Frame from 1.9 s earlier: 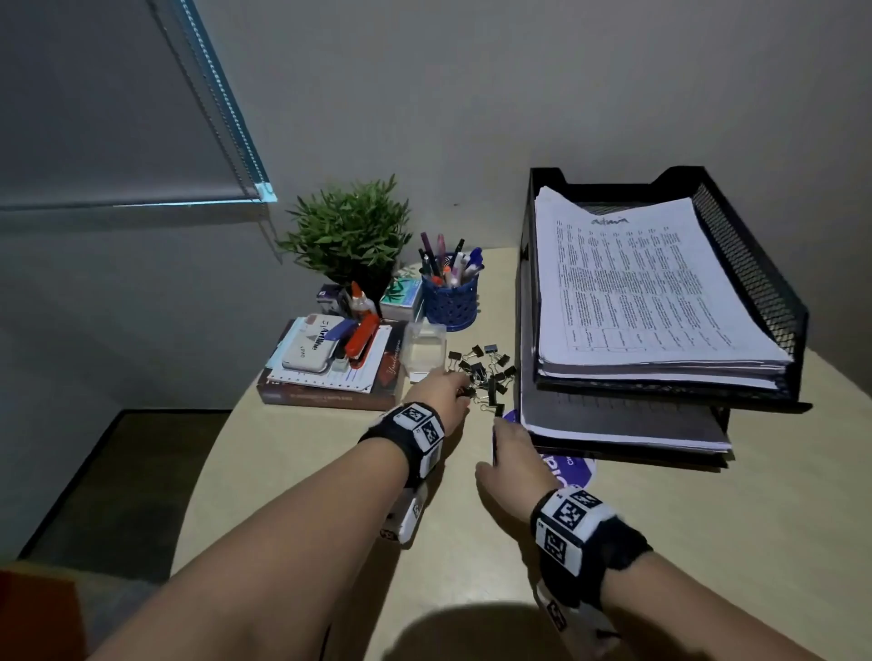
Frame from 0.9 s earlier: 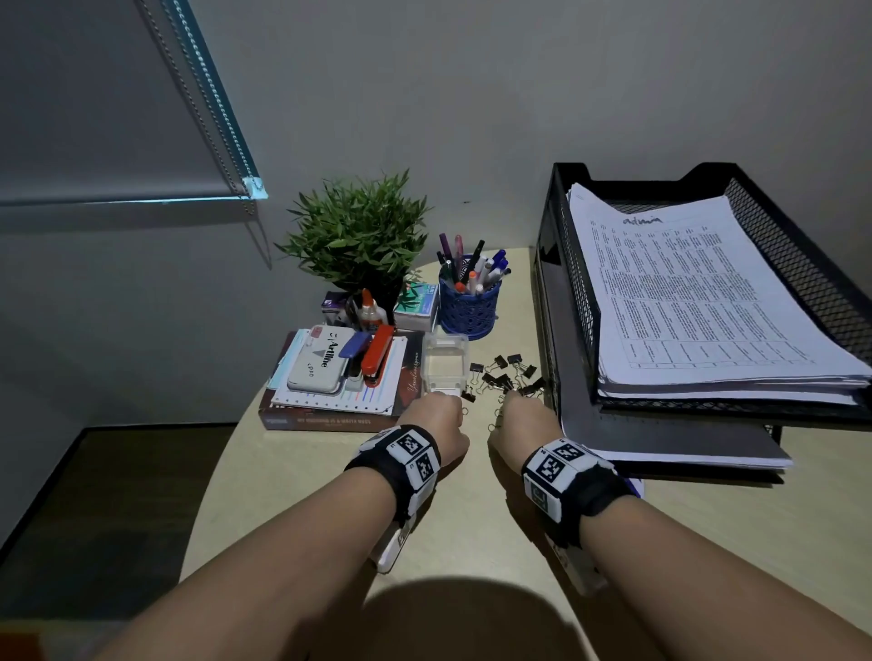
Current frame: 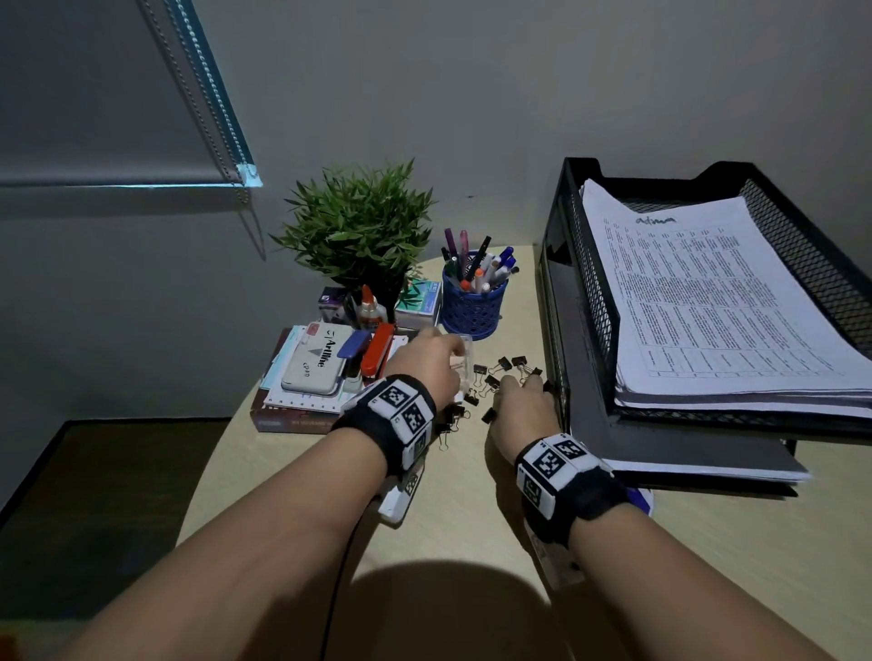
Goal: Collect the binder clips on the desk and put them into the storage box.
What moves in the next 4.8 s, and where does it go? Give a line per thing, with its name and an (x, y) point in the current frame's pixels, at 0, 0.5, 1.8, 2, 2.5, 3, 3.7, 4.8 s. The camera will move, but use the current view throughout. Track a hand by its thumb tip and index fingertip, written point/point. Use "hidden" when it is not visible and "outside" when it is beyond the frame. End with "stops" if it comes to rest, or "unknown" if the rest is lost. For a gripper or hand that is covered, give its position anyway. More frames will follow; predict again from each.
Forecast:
small black binder clip: (489, 416) (489, 416) (470, 368) (466, 360) hidden hidden hidden hidden
left hand: (450, 366)/(461, 350) (470, 388)/(475, 382) (437, 431)/(434, 427) (425, 449)/(430, 440) (403, 464)/(408, 440) (408, 457)/(412, 447) (429, 367)/(439, 368) (435, 360)/(431, 347)
right hand: (511, 414)/(505, 390) (516, 406)/(514, 395) (487, 416)/(487, 407) (467, 363)/(469, 350) (502, 411)/(495, 400) (476, 381)/(483, 378) (473, 414)/(453, 400) (507, 397)/(508, 384)

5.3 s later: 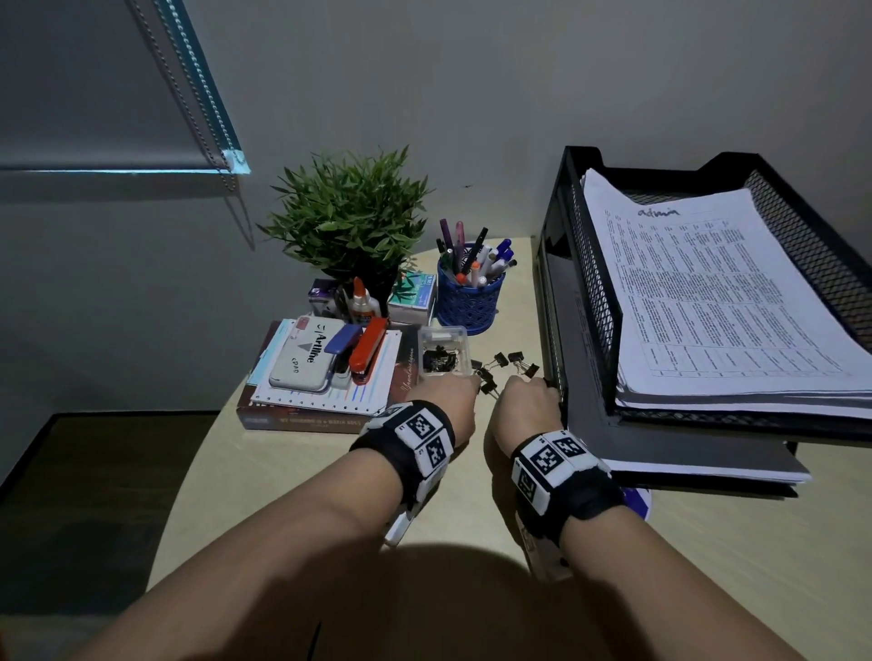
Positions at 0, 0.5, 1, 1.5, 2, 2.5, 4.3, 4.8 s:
left hand: (465, 406)/(468, 397) (456, 421)/(457, 417) (451, 365)/(438, 359) (447, 415)/(453, 403) (448, 432)/(446, 426) (441, 345)/(433, 341) outside unknown
right hand: (512, 407)/(512, 392) (468, 341)/(466, 327) (496, 398)/(487, 389) (471, 341)/(473, 322) (492, 380)/(486, 371) (494, 390)/(496, 382) (519, 419)/(511, 405) unknown

